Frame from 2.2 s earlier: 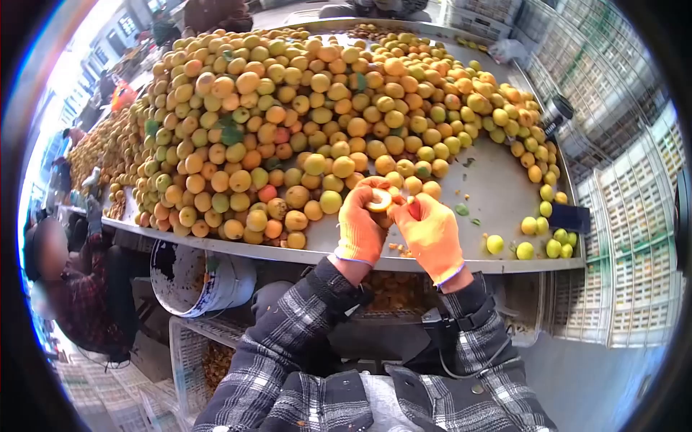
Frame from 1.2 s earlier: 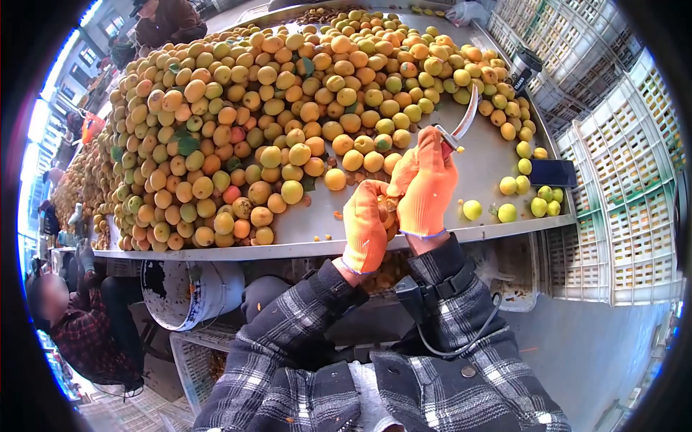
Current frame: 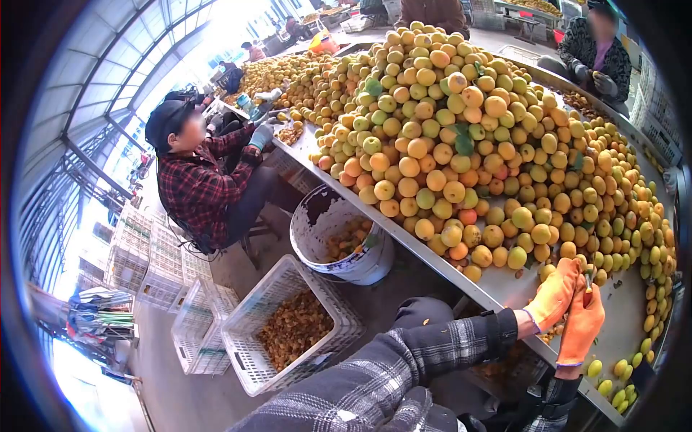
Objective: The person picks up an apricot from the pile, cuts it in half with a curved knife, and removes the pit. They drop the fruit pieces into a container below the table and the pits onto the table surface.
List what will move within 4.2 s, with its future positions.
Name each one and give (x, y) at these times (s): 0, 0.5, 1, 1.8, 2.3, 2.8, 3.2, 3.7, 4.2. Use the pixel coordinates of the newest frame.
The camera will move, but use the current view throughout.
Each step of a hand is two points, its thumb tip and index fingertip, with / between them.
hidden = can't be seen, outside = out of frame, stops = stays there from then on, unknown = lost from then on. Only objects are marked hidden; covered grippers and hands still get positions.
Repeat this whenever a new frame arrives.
curved knife: (588, 283) (608, 281) (603, 282) (595, 280) (594, 280) (583, 289) (588, 293) (592, 298) (586, 301)
yellow-green apricot: (517, 257) (517, 257) (517, 257) (529, 267) (565, 268) (568, 285) (577, 287) (573, 269) (581, 269)
left hand: (577, 267)/(581, 273) (586, 280)/(582, 281) (512, 381)/(519, 367) (532, 280)/(533, 257) (566, 254)/(577, 248) (572, 275)/(579, 278) (585, 283)/(589, 275) (572, 263)/(587, 251) (582, 262)/(595, 254)
right hand: (583, 279)/(582, 284) (599, 282)/(589, 280) (593, 290)/(593, 291) (591, 291)/(593, 290) (589, 291)/(577, 299) (577, 294)/(572, 297) (594, 296)/(578, 321) (589, 305)/(575, 311) (581, 307)/(574, 314)

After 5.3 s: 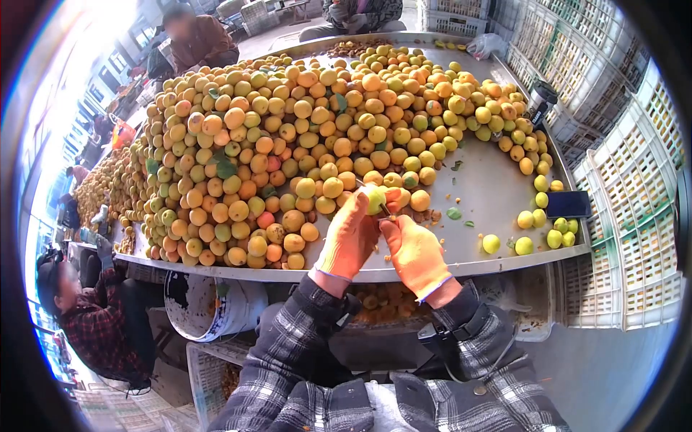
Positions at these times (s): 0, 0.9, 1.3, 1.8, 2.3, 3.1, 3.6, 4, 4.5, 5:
yellow-green apricot: (372, 200) (373, 206) (374, 204) (374, 205) (372, 203) (379, 198) (374, 203) (374, 202) (376, 203) (388, 208)
left hand: (359, 195)/(379, 182) (372, 201)/(370, 186) (361, 189)/(385, 190) (360, 187)/(384, 190) (381, 200)/(375, 191) (369, 194)/(388, 188) (379, 208)/(376, 182) (371, 193)/(383, 197) (373, 198)/(377, 186) (384, 205)/(387, 195)
right hand: (384, 224)/(389, 228) (383, 229)/(393, 232) (385, 224)/(395, 224) (388, 225)/(398, 230) (380, 225)/(383, 239) (391, 217)/(386, 232) (387, 224)/(395, 230) (382, 224)/(393, 229) (382, 225)/(376, 250) (386, 214)/(395, 198)

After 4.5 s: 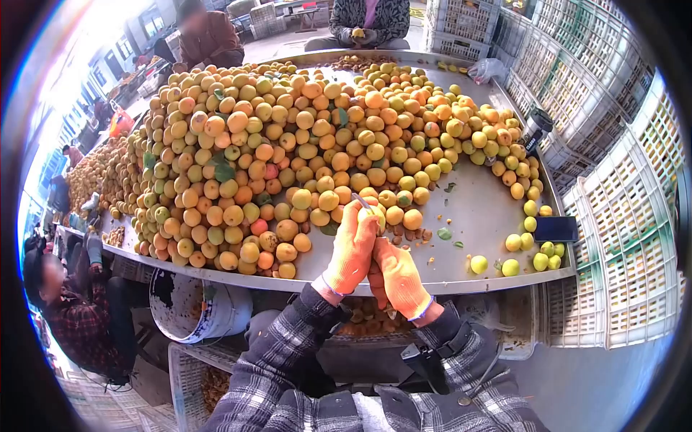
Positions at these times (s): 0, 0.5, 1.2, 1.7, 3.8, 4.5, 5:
curved knife: (375, 220) (393, 222) (419, 221) (414, 228) hidden (383, 224) (379, 237)
yellow-green apricot: (373, 219) (384, 225) (393, 229) (388, 231) hidden (357, 218) (361, 220)
left hand: (371, 214)/(375, 203) (381, 222)/(384, 213) (387, 230)/(381, 230) (380, 230)/(385, 230) (363, 218)/(379, 227) (337, 208)/(362, 214) (341, 208)/(372, 215)
right hand: (378, 241)/(370, 265) (383, 231)/(393, 216) (404, 222)/(393, 223) (396, 229)/(395, 226) (372, 247)/(375, 239) (386, 231)/(375, 243) (372, 243)/(378, 246)

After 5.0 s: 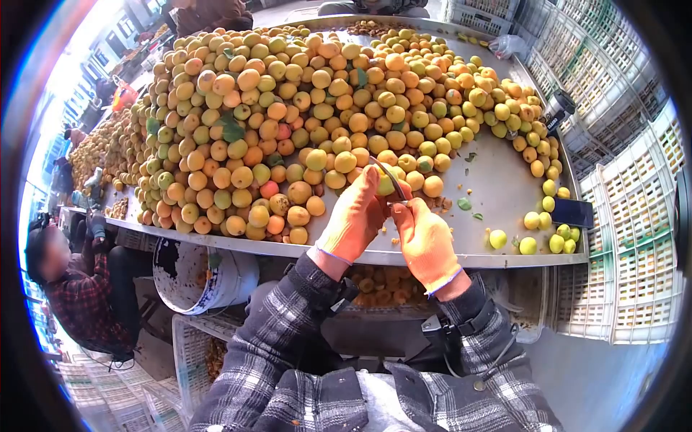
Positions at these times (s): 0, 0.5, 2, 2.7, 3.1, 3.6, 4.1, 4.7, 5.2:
curved knife: (403, 201) (410, 201) (404, 193) (414, 191) (446, 168) (410, 185) (496, 174) (415, 189) (487, 169)
yellow-green apricot: (385, 181) (389, 186) (393, 178) (403, 196) (401, 189) (388, 196) (410, 225) (403, 205) (403, 205)
left hand: (365, 167)/(396, 177) (396, 186)/(391, 178) (398, 176)/(394, 157) (392, 187)/(401, 179) (374, 183)/(385, 170) (370, 178)/(386, 171) (392, 184)/(421, 217) (373, 169)/(399, 182) (384, 162)/(416, 194)
right hand: (396, 207)/(401, 211) (404, 209)/(412, 213) (398, 204)/(389, 225) (388, 205)/(395, 189) (444, 177)/(417, 171) (396, 197)/(403, 204) (475, 167)/(467, 188) (406, 209)/(416, 194) (464, 167)/(467, 177)

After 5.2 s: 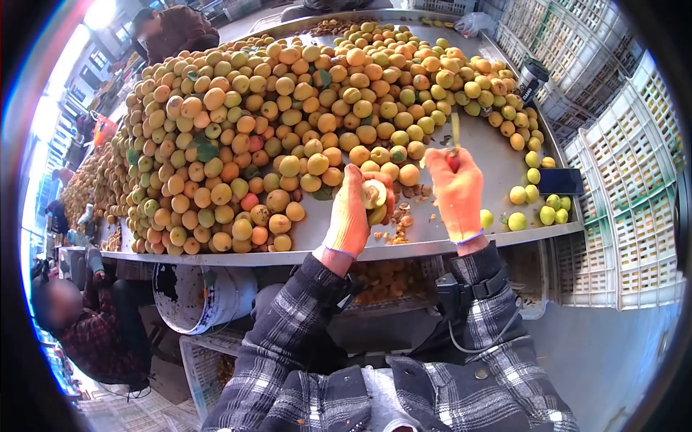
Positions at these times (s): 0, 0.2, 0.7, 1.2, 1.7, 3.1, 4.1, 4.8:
curved knife: (455, 149) (479, 153) (456, 171) (459, 162) (414, 154) (402, 155) (374, 174) (376, 182)
yellow-green apricot: (374, 199) (387, 210) (403, 223) (401, 219) (381, 195) hidden hidden hidden
yellow-orange apricot: (317, 164) (317, 164) (317, 164) (317, 164) (317, 164) (321, 163) (352, 188) (359, 190)
left hand: (348, 160)/(386, 186) (361, 171)/(398, 202) (377, 178)/(403, 199) (383, 183)/(407, 204) (353, 161)/(391, 184) (325, 160)/(310, 155) (334, 174)/(362, 174) (351, 180)/(364, 175)
right hand: (431, 151)/(436, 161) (461, 142)/(450, 171) (419, 166)/(414, 163) (455, 144)/(445, 176) (405, 156)/(403, 158) (401, 163)/(412, 164) (379, 184)/(370, 202) (372, 189)/(370, 194)

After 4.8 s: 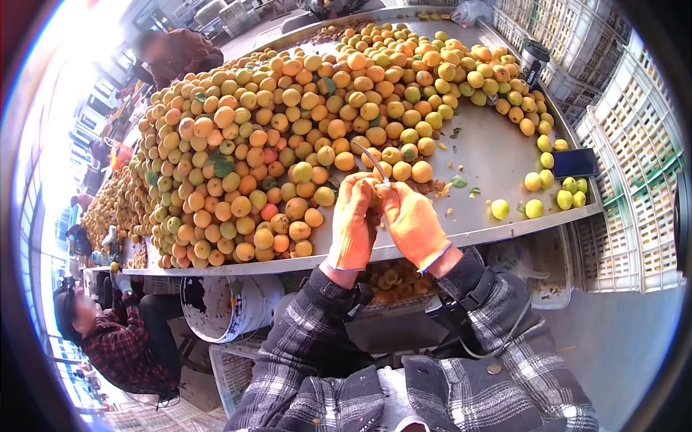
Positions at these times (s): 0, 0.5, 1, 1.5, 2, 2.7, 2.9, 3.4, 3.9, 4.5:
curved knife: (385, 183) (380, 180) (380, 193) (388, 193) (388, 193) (386, 193) (387, 195) (376, 184) (412, 163) (403, 168)
yellow-orange apricot: (370, 191) (362, 181) (354, 182) (370, 185) (368, 183) (367, 180) (370, 181) (369, 184) (381, 179) (378, 188)
left hand: (359, 182)/(373, 177) (341, 171)/(370, 168) (332, 171)/(359, 168) (353, 166)/(369, 160) (374, 177)/(374, 161) (365, 172)/(356, 157) (355, 168)/(378, 165) (379, 181)/(375, 163) (366, 176)/(372, 165) (373, 190)/(383, 164)
right hand: (381, 189)/(381, 194) (393, 174)/(392, 211) (376, 203)/(377, 212) (381, 202)/(387, 206) (386, 202)/(396, 206) (383, 202)/(393, 205) (383, 203)/(394, 203) (383, 198)/(381, 226) (402, 176)/(405, 175) (395, 186)/(393, 199)

